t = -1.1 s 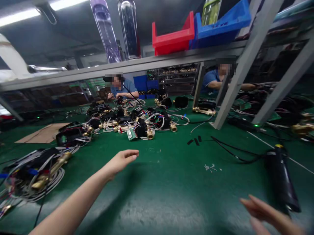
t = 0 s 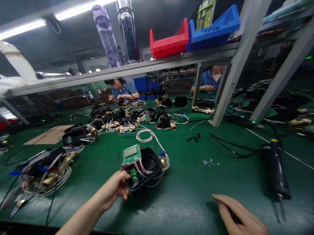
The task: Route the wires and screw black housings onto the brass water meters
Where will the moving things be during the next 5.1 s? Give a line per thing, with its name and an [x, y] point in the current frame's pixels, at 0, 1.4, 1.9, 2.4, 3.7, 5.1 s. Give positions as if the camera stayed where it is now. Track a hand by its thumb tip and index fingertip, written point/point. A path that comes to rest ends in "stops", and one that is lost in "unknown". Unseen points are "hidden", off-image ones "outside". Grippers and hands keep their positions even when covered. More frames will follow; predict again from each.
brass water meter with black housing, circuit board and wires: [146, 168] [140, 199] [105, 198] [160, 188] [171, 201] [228, 233]
left hand: [132, 175]/[129, 176] [142, 221]/[146, 209] unknown
right hand: [219, 205]/[213, 198] [165, 158]/[159, 156] [160, 233]/[159, 230] unknown

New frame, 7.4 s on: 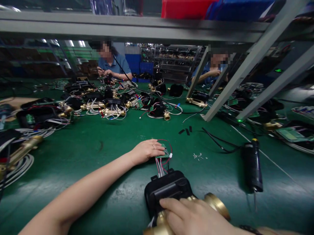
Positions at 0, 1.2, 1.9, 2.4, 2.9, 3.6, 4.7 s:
brass water meter with black housing, circuit board and wires: [176, 202] [174, 191] [175, 192] [175, 191] [174, 191] [173, 189] [174, 191]
left hand: [158, 153]/[164, 156] [153, 212]/[159, 209] [172, 219]/[164, 181] [170, 215]/[164, 181] [170, 216]/[162, 179] stops
right hand: [173, 214]/[171, 222] outside/[183, 221] unknown

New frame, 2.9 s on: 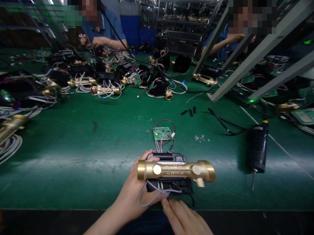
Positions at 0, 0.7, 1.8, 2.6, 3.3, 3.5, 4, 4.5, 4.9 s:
left hand: [165, 195]/[158, 161] [164, 190]/[157, 159] [165, 193]/[158, 160] [163, 188]/[157, 159] [165, 189]/[161, 161] [163, 190]/[158, 160] [167, 193]/[156, 161] [157, 185]/[153, 159] [156, 184]/[152, 160]

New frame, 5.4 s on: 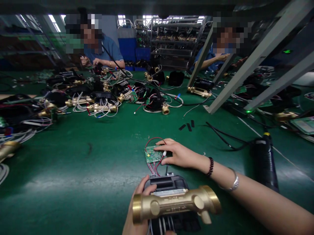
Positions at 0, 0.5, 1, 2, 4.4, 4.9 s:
brass water meter with black housing, circuit board and wires: [171, 205] [168, 198] [165, 189] [172, 202] hidden [170, 204]
black electric screwdriver: [264, 163] [264, 163] [264, 163] [264, 163] [309, 146] hidden
small black plastic strip: [189, 127] [189, 127] [189, 127] [170, 229] hidden hidden
left hand: [156, 210]/[152, 189] [159, 216]/[153, 185] [150, 185]/[149, 175] [163, 219]/[152, 193] unknown
right hand: [161, 165]/[153, 151] [206, 139]/[203, 137] [184, 125]/[186, 123] outside/[166, 231] [267, 140]/[279, 129] unknown

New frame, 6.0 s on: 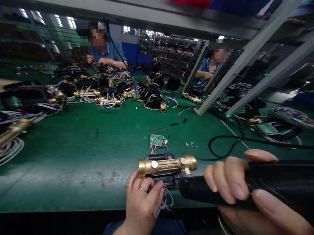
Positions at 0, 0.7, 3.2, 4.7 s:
black electric screwdriver: [248, 187] [244, 171] [243, 190] [223, 155]
left hand: [159, 185]/[163, 184] [162, 186]/[163, 183] [163, 194]/[159, 178] [156, 187]/[156, 183]
right hand: [263, 193]/[249, 152] [237, 176]/[226, 141] [289, 203]/[264, 159] [174, 166]/[179, 154]

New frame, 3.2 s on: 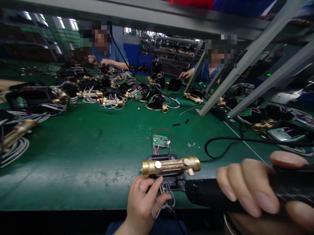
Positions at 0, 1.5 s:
black electric screwdriver: [250, 191] [226, 155]
left hand: [167, 194]/[162, 179] [160, 187]/[159, 184]
right hand: [297, 204]/[271, 161] [180, 167]/[185, 155]

